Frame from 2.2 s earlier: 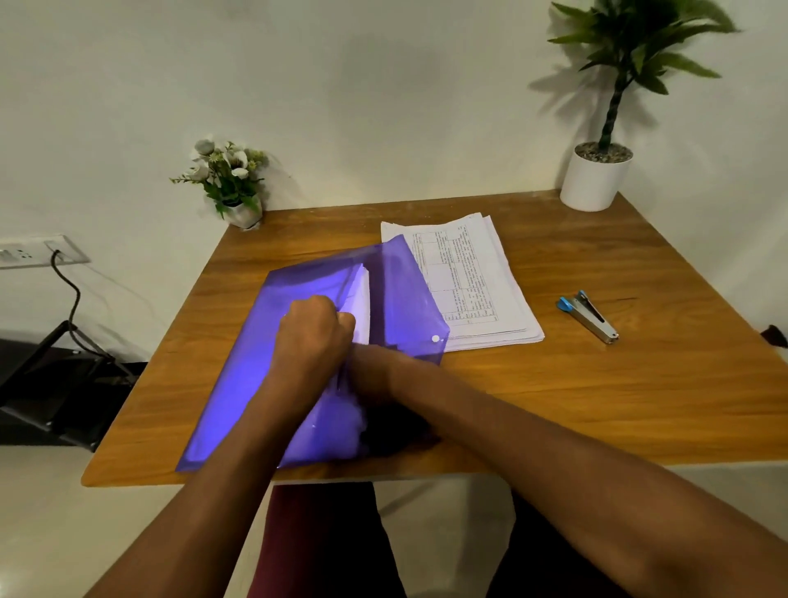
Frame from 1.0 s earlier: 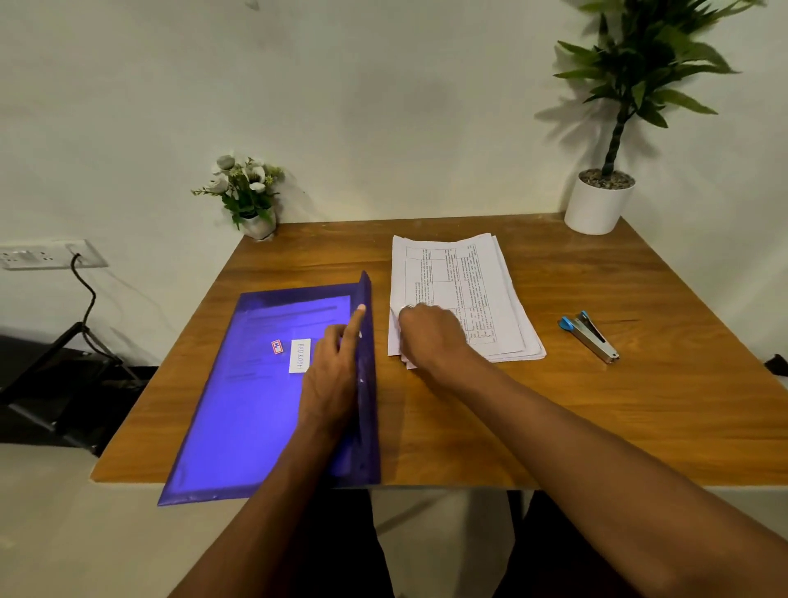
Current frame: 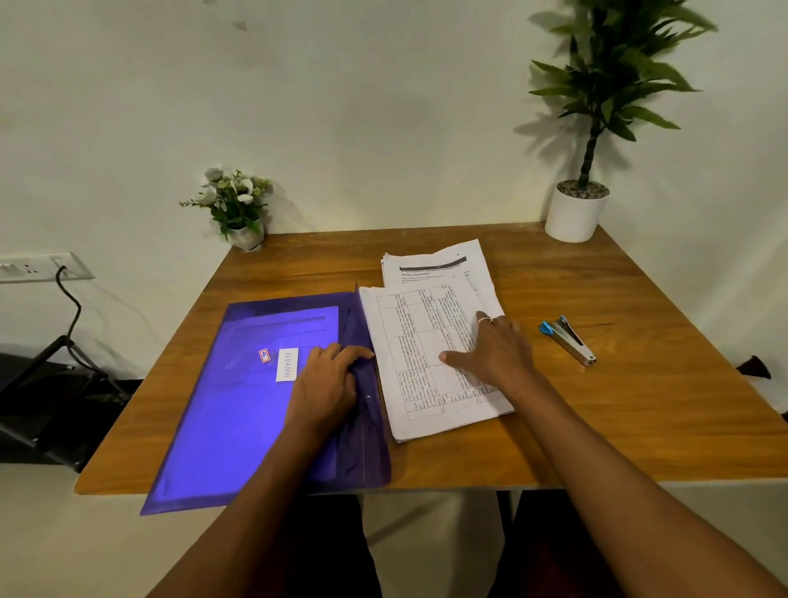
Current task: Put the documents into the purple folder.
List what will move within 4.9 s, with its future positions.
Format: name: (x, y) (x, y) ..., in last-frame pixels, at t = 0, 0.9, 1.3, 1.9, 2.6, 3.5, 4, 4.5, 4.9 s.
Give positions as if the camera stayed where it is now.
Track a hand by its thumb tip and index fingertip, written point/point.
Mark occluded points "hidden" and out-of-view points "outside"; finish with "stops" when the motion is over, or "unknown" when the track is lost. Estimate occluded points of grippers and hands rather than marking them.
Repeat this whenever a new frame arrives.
purple plastic folder: (271, 395) (274, 391) (271, 393) (261, 391) (272, 387) (301, 381) (292, 390) (280, 388) (280, 387)
stapled papers with printed table: (433, 355) (473, 286) (450, 371) (435, 357) (373, 344) (338, 366) (271, 390) stops
stapled text pages with thin header stripe: (441, 271) (441, 271) (441, 271) (441, 271) (441, 271) (441, 271) (441, 271) (430, 303) (430, 303)
left hand: (343, 369)/(366, 355) (348, 378)/(381, 364) (359, 396)/(323, 358) (317, 356)/(303, 378) (318, 355)/(297, 374) (337, 346)/(323, 363) (351, 375)/(348, 367) (355, 381)/(363, 338) (358, 381)/(369, 341)
right hand: (440, 356)/(480, 318) (510, 288)/(506, 274) (477, 343)/(471, 325) (472, 343)/(461, 330) (406, 323)/(410, 304) (337, 353)/(355, 323) (429, 308)/(431, 301) (451, 297)/(485, 261) (469, 282)/(465, 289)

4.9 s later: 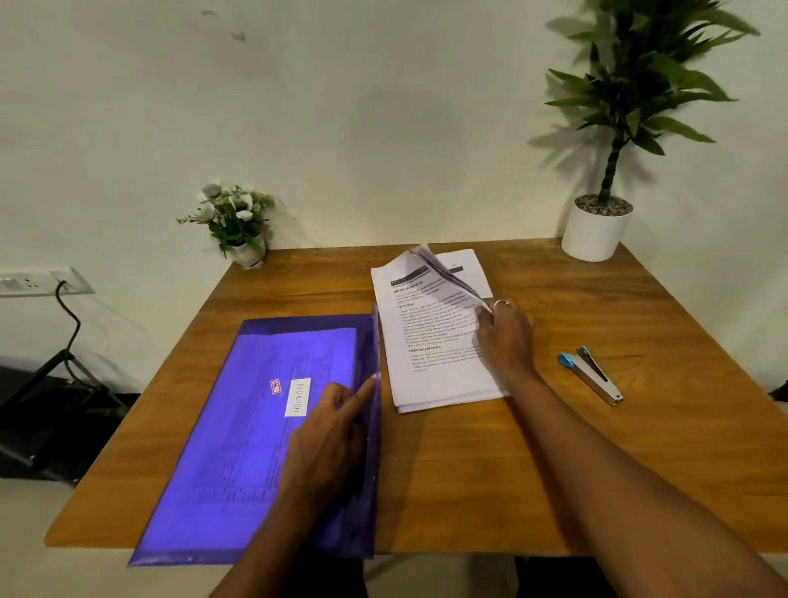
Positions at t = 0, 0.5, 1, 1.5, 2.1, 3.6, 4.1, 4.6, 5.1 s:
purple plastic folder: (271, 427) (273, 429) (267, 431) (259, 435) (265, 429) (276, 440) (280, 440) (295, 438) (312, 436)
stapled text pages with thin header stripe: (437, 330) (484, 303) (412, 426) (405, 426) (404, 396) (411, 405) (403, 404) (387, 415) (337, 424)
left hand: (357, 418)/(370, 374) (353, 420)/(374, 375) (352, 418)/(354, 410) (348, 426)/(343, 430) (358, 427)/(354, 431) (335, 415)/(335, 421) (335, 414)/(344, 383) (341, 412)/(336, 407) (359, 405)/(352, 404)
right hand: (479, 306)/(476, 313) (529, 290)/(521, 290) (421, 365)/(438, 331) (409, 362)/(412, 334) (447, 390)/(440, 360) (435, 351)/(442, 341) (430, 350)/(441, 342) (410, 380)/(417, 351) (346, 416)/(358, 380)

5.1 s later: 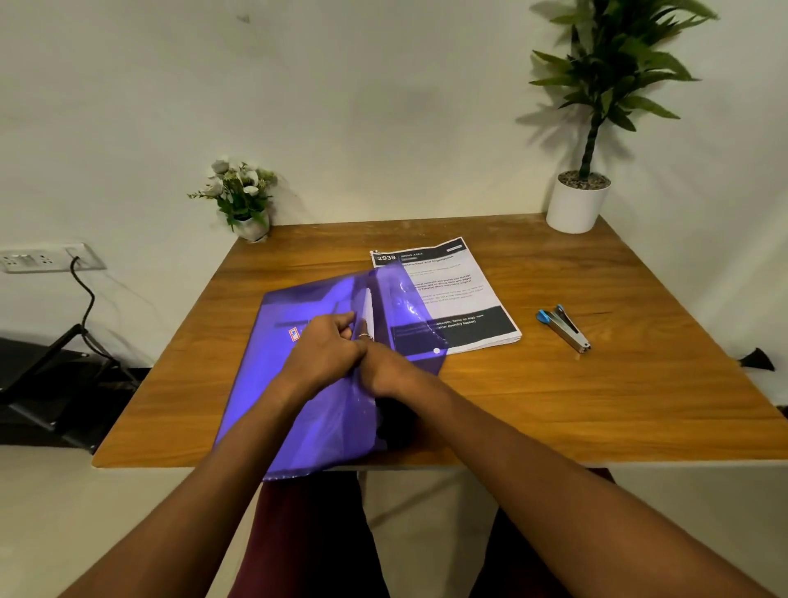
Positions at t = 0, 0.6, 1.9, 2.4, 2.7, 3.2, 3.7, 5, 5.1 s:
purple plastic folder: (320, 372) (309, 377) (312, 376) (307, 376) (299, 373) (314, 378) (338, 370) (357, 374) (358, 375)
stapled text pages with thin header stripe: (342, 360) (297, 376) (297, 376) (297, 376) (297, 376) hidden hidden hidden hidden
stapled papers with dark header and footer: (443, 296) (432, 295) (483, 234) (460, 352) (483, 368) (407, 342) (387, 353) (386, 372) (386, 372)
left hand: (360, 347)/(354, 348) (370, 371)/(374, 353) (381, 370)/(413, 367) (364, 348)/(354, 314) (345, 348)/(349, 343) (369, 355)/(367, 355) (374, 350)/(376, 352) (389, 339)/(380, 318) (370, 356)/(352, 329)
right hand: (349, 362)/(359, 335) (459, 302)/(488, 282) (518, 253)/(519, 239) (496, 350)/(484, 332) (510, 361)/(501, 350) (439, 333)/(440, 319) (388, 363)/(387, 347) (457, 333)/(469, 320) (445, 342)/(478, 322)

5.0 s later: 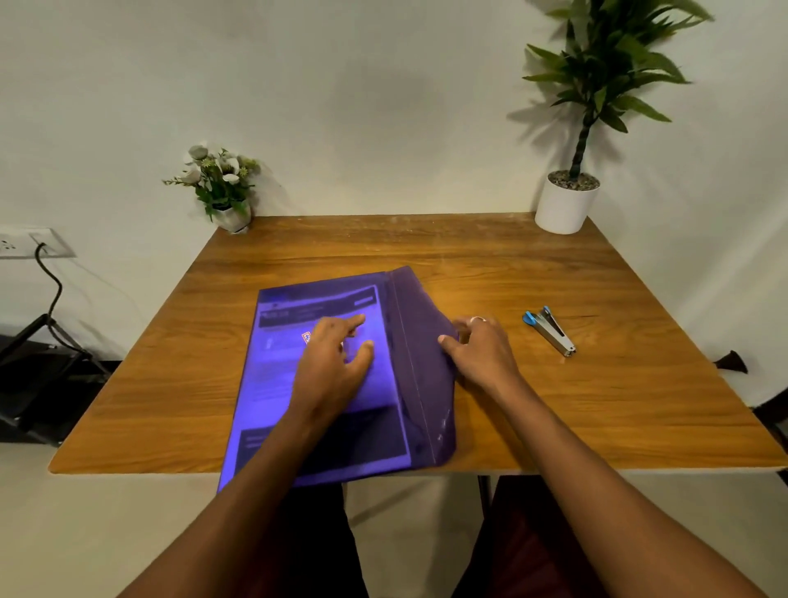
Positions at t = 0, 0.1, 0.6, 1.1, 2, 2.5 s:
purple plastic folder: (339, 376) (339, 377) (371, 371) (375, 368) (381, 367) (389, 336)
left hand: (372, 341)/(363, 318) (352, 357)/(334, 329) (405, 367)/(380, 332) (417, 373)/(387, 331) (396, 356)/(394, 327) (398, 322)/(402, 301)
right hand: (443, 335)/(455, 322) (430, 344)/(464, 323) (426, 336)/(425, 329) (416, 346)/(411, 343) (442, 332)/(435, 329) (418, 322)/(421, 310)

